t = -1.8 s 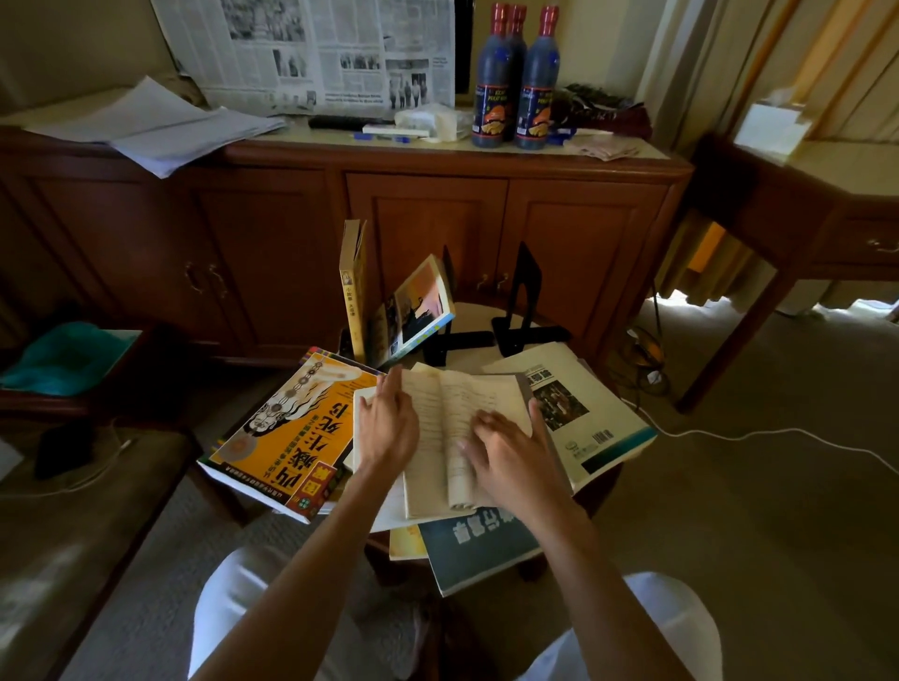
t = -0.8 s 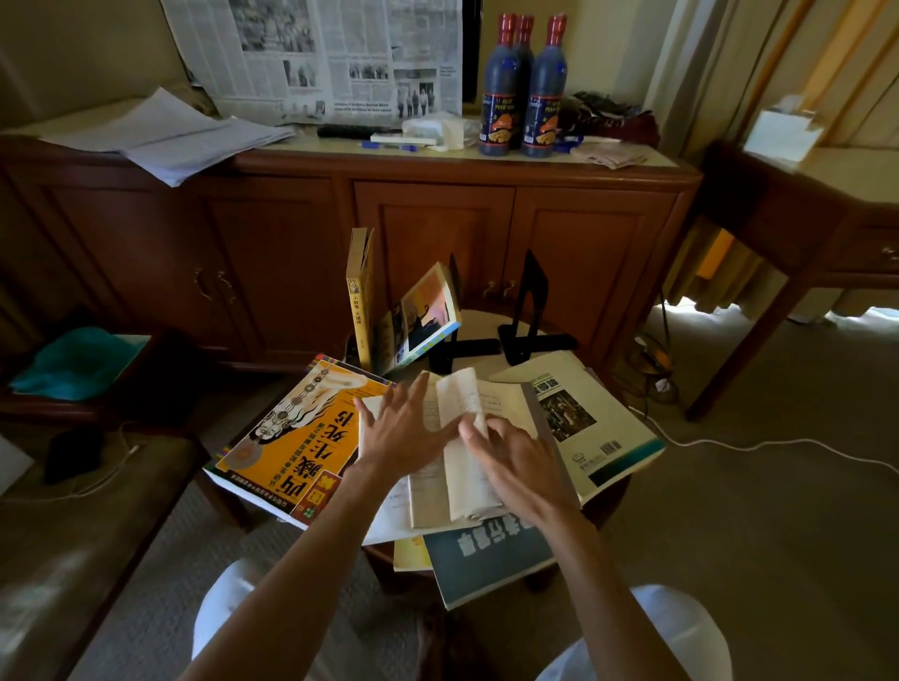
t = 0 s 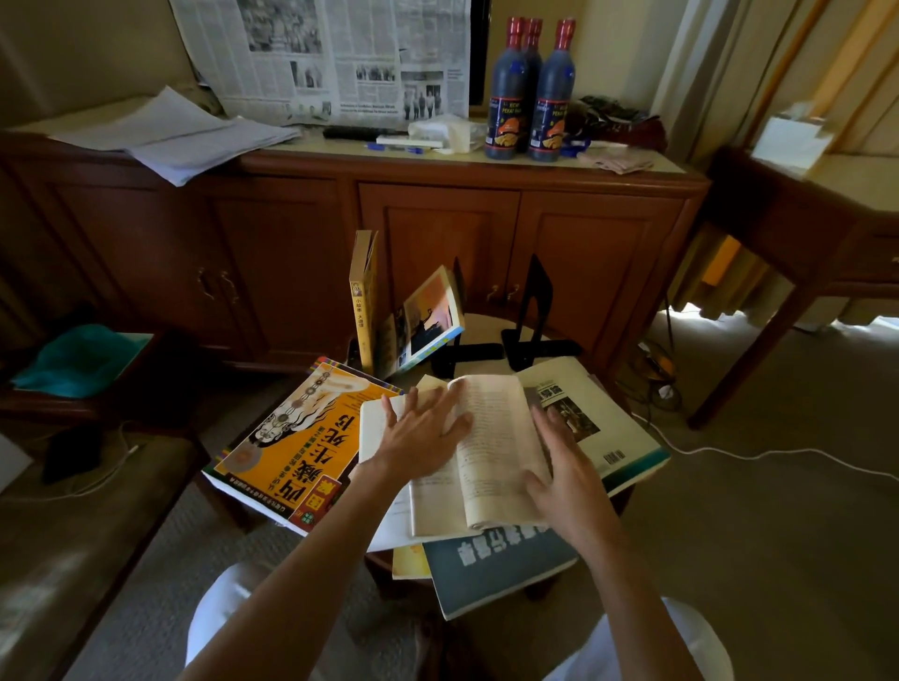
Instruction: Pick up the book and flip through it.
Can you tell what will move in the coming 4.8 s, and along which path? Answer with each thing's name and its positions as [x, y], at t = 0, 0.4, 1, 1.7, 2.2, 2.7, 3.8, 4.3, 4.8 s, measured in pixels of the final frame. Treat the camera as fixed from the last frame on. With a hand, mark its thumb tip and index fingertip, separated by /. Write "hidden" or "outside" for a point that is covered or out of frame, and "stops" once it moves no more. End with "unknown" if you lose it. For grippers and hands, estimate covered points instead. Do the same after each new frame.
left hand: [467, 415]/[457, 376] [473, 428]/[464, 383] [464, 423]/[457, 386] [415, 392]/[415, 354] [491, 441]/[463, 392] [455, 376]/[447, 371] [472, 430]/[466, 392] [437, 434]/[392, 388] [386, 408]/[369, 415]
right hand: [521, 472]/[536, 402] [491, 513]/[488, 473] [474, 429]/[471, 401] [491, 525]/[487, 488] [496, 490]/[493, 475] [471, 499]/[488, 480] [478, 414]/[473, 390] [510, 459]/[561, 439] [508, 470]/[524, 457]

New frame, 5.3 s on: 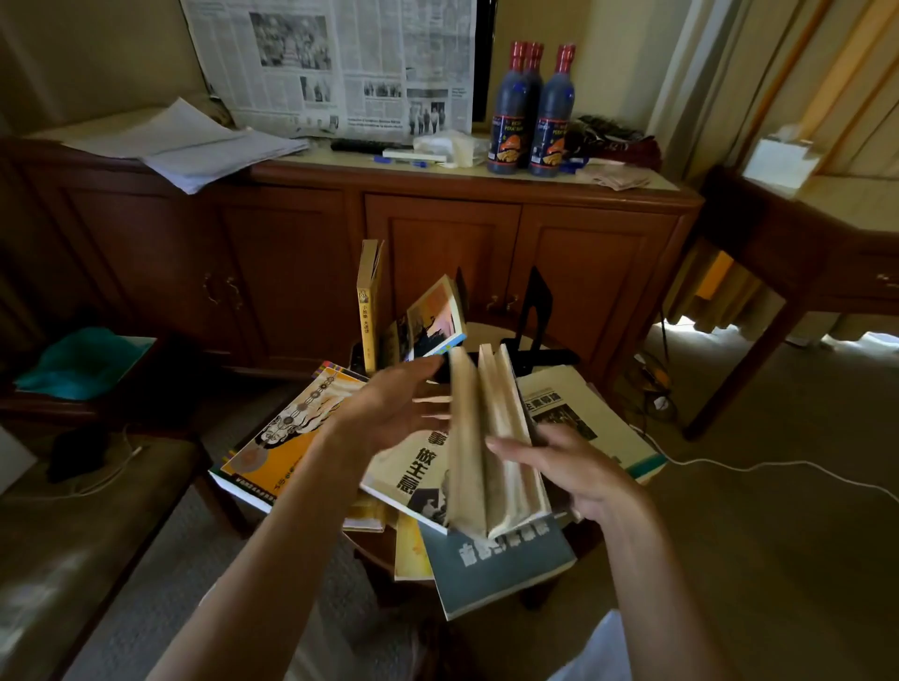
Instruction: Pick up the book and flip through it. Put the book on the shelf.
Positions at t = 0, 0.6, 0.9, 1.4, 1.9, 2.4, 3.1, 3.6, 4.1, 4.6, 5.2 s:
gray paperback book: [492, 444] [513, 451] [493, 457] [486, 449] [491, 407] [469, 392] [474, 424] [535, 385] [512, 344] [473, 323] [384, 307]
small book with light blue spine: [430, 322] [430, 322] [430, 322] [430, 322] [430, 322] [430, 322] [430, 322] [430, 322] [435, 295] [411, 277] [370, 315]
left hand: [439, 364]/[455, 367] [505, 412]/[495, 418] [494, 419]/[499, 420] [486, 397]/[503, 408] [478, 416]/[476, 394] [455, 414]/[454, 388] [460, 425]/[453, 391] [474, 373]/[514, 362] [465, 347]/[461, 307] [415, 309]/[419, 255] [373, 328]/[372, 277]
right hand: [490, 448]/[497, 443] [528, 420]/[526, 429] [527, 411]/[500, 421] [518, 380]/[484, 400] [524, 397]/[513, 401] [514, 414]/[497, 407] [486, 445]/[495, 427] [492, 416]/[495, 412] [506, 378]/[518, 373] [471, 355]/[475, 354] [377, 361]/[380, 334]

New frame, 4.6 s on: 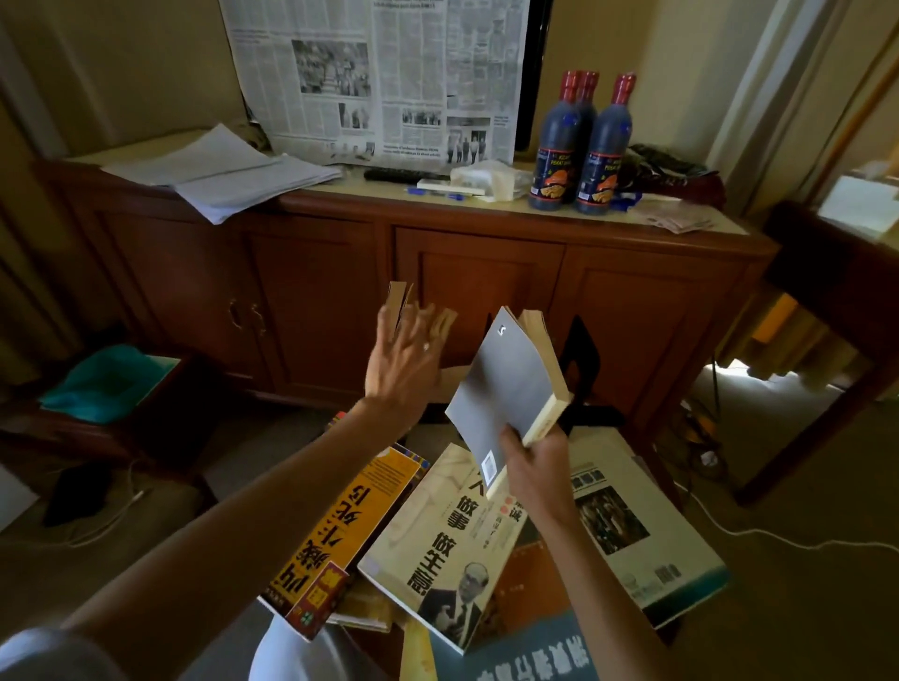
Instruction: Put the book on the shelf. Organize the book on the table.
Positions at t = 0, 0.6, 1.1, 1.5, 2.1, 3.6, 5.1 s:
gray paperback book: [507, 396] [384, 344] [384, 350] [368, 380] [445, 479] stops
small book with light blue spine: [438, 337] [384, 364] [379, 369] [427, 438] stops
large orange book with white figure: [337, 527] [337, 527] [337, 527] [337, 527] [337, 527] [323, 524] [456, 565]
cream book with man's portrait: [447, 542] [447, 542] [447, 542] [447, 542] [460, 540] [618, 532] [641, 533]
thick yellow, purple and white book: [362, 608] [362, 608] [362, 608] [362, 608] [362, 608] [362, 608] [338, 542]
left hand: [441, 367]/[449, 308] [393, 384]/[396, 327] [392, 377]/[396, 330] [381, 433]/[362, 390] [436, 578]/[417, 523] [304, 514]/[255, 524] [325, 546]/[314, 565]
right hand: [503, 432]/[508, 431] [395, 420]/[401, 386] [397, 427]/[408, 399] [409, 419]/[417, 366] [444, 516]/[483, 462] [614, 490]/[648, 478] [423, 616]/[446, 539]

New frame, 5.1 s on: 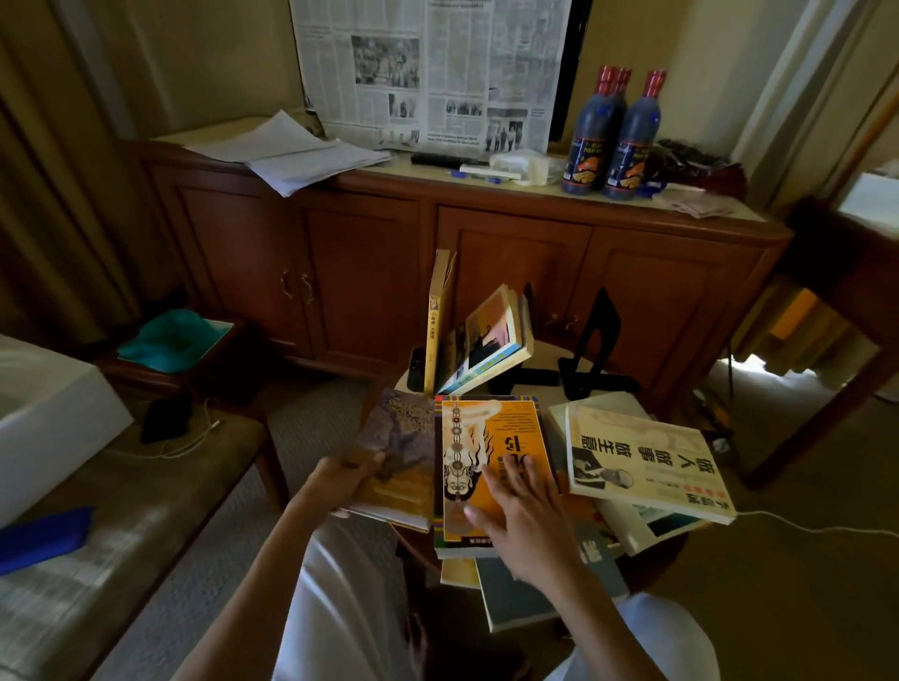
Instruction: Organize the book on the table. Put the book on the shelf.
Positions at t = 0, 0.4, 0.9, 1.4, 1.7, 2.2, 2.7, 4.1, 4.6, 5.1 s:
gray paperback book: [506, 357] [506, 357] [506, 357] [506, 357] [536, 299] [468, 311] [461, 316] [452, 323] [451, 330] [451, 330]
small book with light blue spine: [485, 343] [485, 343] [485, 343] [485, 343] [509, 307] [453, 317] [446, 321] [443, 328] stops
thick yellow, purple and white book: [393, 458] [370, 430] [427, 374] [604, 287] [611, 324] [558, 302] [528, 286] [469, 330] stops
left hand: [384, 459]/[373, 476] [347, 404]/[328, 435] [415, 312]/[409, 345] [501, 293]/[501, 290] [520, 365]/[539, 332] [443, 320]/[451, 299] [446, 325]/[450, 314] [434, 332]/[450, 292] [474, 257]/[442, 234] [469, 283]/[436, 244]
right hand: [469, 503]/[486, 455] [459, 494]/[475, 444] [418, 445]/[456, 361] [591, 334]/[599, 333] [596, 363]/[597, 368] [550, 328]/[558, 327] [512, 310]/[529, 311] [442, 377]/[454, 356] [442, 365]/[453, 328] [439, 366]/[452, 340]

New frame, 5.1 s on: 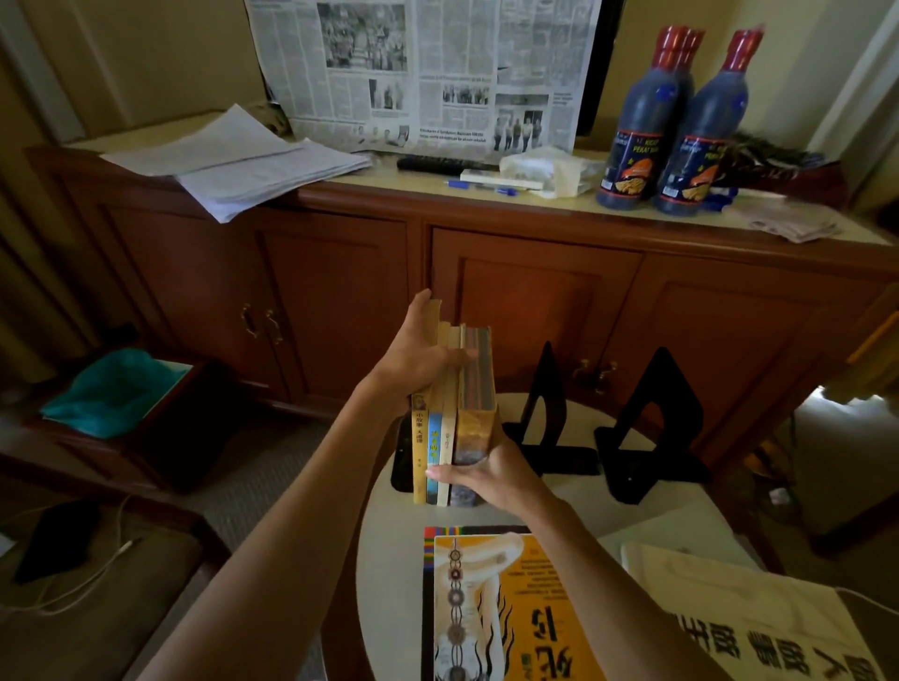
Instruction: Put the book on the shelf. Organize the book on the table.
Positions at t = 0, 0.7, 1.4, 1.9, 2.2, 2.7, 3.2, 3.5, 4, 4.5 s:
large orange book with white figure: [508, 615] [508, 615] [521, 638] [483, 638] [377, 619] [351, 624] outside stops
cream book with man's portrait: [751, 618] [751, 618] [751, 618] [751, 618] [767, 668] outside outside hidden hidden hidden
left hand: [475, 357]/[427, 292] [397, 308]/[398, 323] [453, 649]/[453, 655] [425, 634]/[424, 630] [319, 624]/[314, 633] [307, 610]/[295, 607] [341, 638]/[329, 621] [311, 617]/[282, 567] outside outside
right hand: [432, 477]/[452, 425] [430, 490]/[456, 414] [525, 610]/[556, 531] outside/[593, 646] outside/[698, 634] outside/[593, 666] outside outside outside outside

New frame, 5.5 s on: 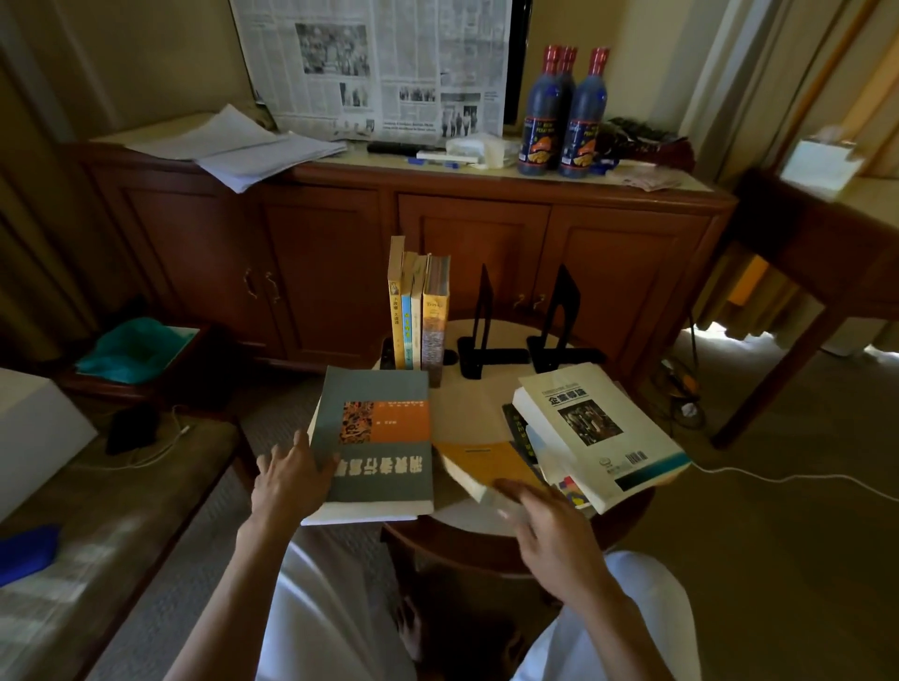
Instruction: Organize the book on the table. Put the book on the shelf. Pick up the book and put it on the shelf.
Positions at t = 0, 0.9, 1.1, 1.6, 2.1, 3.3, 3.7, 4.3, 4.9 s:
thin yellow book with blue stripe: [492, 475] [511, 363] [504, 346] [454, 314] [452, 312] [475, 313] stops
small dark book with orange picture: [521, 435] [521, 435] [521, 435] [521, 435] [521, 435] [514, 430] [496, 447] [496, 453] [498, 409]
left hand: [336, 455]/[305, 436] [470, 368]/[478, 377] [446, 369]/[445, 364] [403, 367]/[385, 360] [404, 369]/[385, 363] [501, 420]/[502, 399] [463, 444]/[451, 431] [485, 418]/[477, 404] [481, 381]/[481, 380]
right hand: [505, 509]/[492, 482] [496, 398]/[509, 362] [501, 378]/[504, 365] [437, 361]/[437, 338] [432, 367]/[436, 342] [487, 489]/[501, 437] [477, 488]/[474, 448] [470, 502]/[492, 449] [502, 448]/[511, 404]

